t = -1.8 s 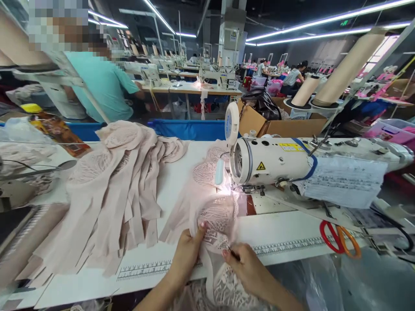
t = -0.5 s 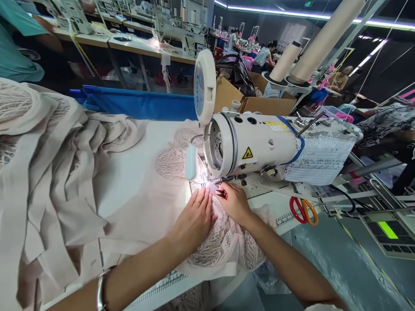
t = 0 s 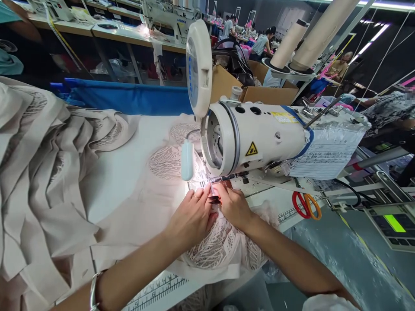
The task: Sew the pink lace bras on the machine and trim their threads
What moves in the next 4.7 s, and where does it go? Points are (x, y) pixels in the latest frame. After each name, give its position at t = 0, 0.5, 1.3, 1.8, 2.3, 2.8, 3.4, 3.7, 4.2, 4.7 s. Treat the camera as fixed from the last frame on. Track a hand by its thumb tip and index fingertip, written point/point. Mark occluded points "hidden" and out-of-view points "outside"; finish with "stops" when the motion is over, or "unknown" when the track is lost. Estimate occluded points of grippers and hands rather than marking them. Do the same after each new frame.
pink lace bra: (220, 240) (218, 242) (224, 242) (216, 235) (218, 237) (220, 221) (218, 213) (219, 211) (218, 208) (218, 205)
small black thread snips: (215, 200) (215, 201) (221, 202) (212, 194) (229, 226) (225, 202) (223, 198) (224, 200) (223, 197) (225, 195)
left hand: (215, 210)/(211, 200) (215, 208)/(211, 189) (210, 219)/(216, 204) (203, 204)/(207, 205) (214, 218)/(213, 203) (215, 213)/(213, 207) (213, 213)/(212, 198) (211, 209)/(213, 196) (209, 206)/(212, 196) (210, 206)/(210, 192)
right hand: (217, 192)/(212, 190) (219, 194)/(209, 185) (223, 197)/(212, 190) (217, 187)/(211, 189) (224, 217)/(232, 227) (230, 202)/(213, 187) (228, 197)/(211, 186) (227, 197)/(212, 188) (225, 194)/(210, 188) (225, 189)/(216, 189)

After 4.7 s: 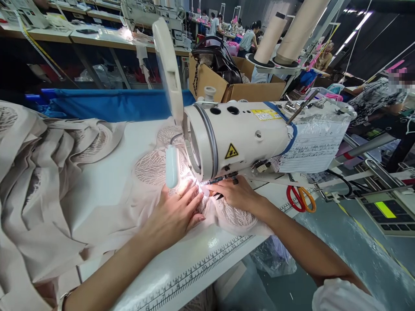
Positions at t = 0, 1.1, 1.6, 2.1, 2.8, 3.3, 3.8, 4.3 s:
pink lace bra: (154, 163) (154, 163) (152, 162) (107, 157) (76, 162) outside outside outside
small black thread snips: (219, 196) (221, 199) (228, 187) (203, 252) (145, 183) (197, 220) (237, 285) outside
left hand: (203, 210)/(203, 195) (201, 208)/(202, 193) (177, 179)/(179, 176) outside/(74, 130) outside/(18, 124) unknown
right hand: (219, 190)/(210, 191) (225, 193)/(207, 193) (225, 185)/(221, 181) (192, 247)/(194, 258) (149, 159)/(143, 175) (180, 218)/(165, 236) (224, 288)/(233, 305) outside

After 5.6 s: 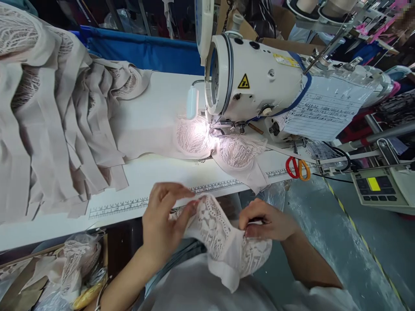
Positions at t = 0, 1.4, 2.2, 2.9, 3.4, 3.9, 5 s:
pink lace bra: (226, 242) (209, 255) (201, 218) (209, 227) (208, 224) (214, 223) (209, 222)
small black thread snips: (254, 223) (243, 245) (250, 211) (253, 217) (233, 226) (242, 219) (244, 205)
left hand: (198, 200)/(197, 200) (190, 229)/(186, 234) (177, 217)/(176, 217) (186, 222)/(188, 216) (217, 228)/(218, 233) (211, 222)/(210, 231) (219, 214)/(216, 225)
right hand: (240, 237)/(243, 242) (229, 253)/(235, 256) (231, 208)/(241, 215) (232, 227)/(238, 229) (218, 226)/(221, 231) (225, 227)/(227, 219) (230, 202)/(228, 212)

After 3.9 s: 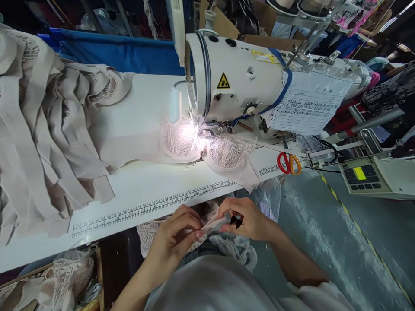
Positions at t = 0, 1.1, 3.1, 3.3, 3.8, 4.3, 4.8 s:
pink lace bra: (206, 228) (201, 228) (186, 224) (183, 224) (190, 199) stops
small black thread snips: (236, 220) (236, 206) (213, 211) (214, 223) (221, 140) (218, 150) (216, 152)
left hand: (203, 227)/(203, 237) (212, 218)/(210, 228) (165, 224)/(167, 223) (180, 228)/(192, 224) (194, 158)/(200, 159) (185, 154)/(199, 148) (180, 147)/(196, 144)
right hand: (219, 231)/(221, 221) (221, 205)/(221, 215) (215, 212)/(213, 210) (208, 214)/(211, 217) (220, 139)/(218, 137) (223, 144)/(206, 143) (223, 147)/(205, 143)

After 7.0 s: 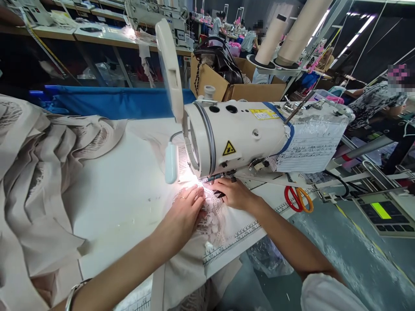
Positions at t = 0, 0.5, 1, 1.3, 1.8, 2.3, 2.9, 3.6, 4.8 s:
pink lace bra: (204, 212) (192, 213) (191, 211) (191, 211) (189, 202) (188, 195) (171, 186) (164, 182) (156, 161)
small black thread snips: (219, 194) (217, 201) (217, 200) (218, 202) (218, 202) (218, 202) (222, 205) (219, 200) (229, 228)
left hand: (202, 207)/(208, 201) (194, 196)/(202, 195) (185, 197)/(201, 195) (191, 198)/(202, 194) (187, 199)/(202, 196) (193, 198)/(199, 189) (196, 203)/(205, 202) (186, 199)/(202, 191) outside
right hand: (220, 191)/(207, 190) (218, 189)/(204, 194) (219, 189)/(204, 193) (218, 190)/(204, 195) (219, 190)/(204, 195) (220, 191)/(206, 196) (212, 196)/(209, 202) (219, 191)/(205, 195) (234, 218)/(215, 226)

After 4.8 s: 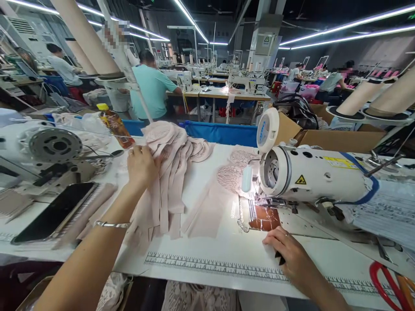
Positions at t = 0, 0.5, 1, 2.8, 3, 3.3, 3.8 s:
pink lace bra: (149, 160) (136, 159) (223, 252) (234, 239) (238, 239) (258, 268) (258, 247)
small black thread snips: (280, 257) (280, 264) (264, 309) (239, 265) (255, 266) (281, 265) (267, 214)
left hand: (161, 158)/(151, 152) (137, 150)/(133, 143) (201, 210)/(207, 201) (222, 210)/(216, 216) (198, 189)/(186, 170) (257, 261)/(271, 251) (254, 218)/(258, 211)
right hand: (286, 251)/(266, 247) (287, 256)/(264, 249) (248, 302)/outside (236, 267)/(240, 273) (256, 269)/(249, 262) (275, 271)/(280, 272) (263, 212)/(263, 213)

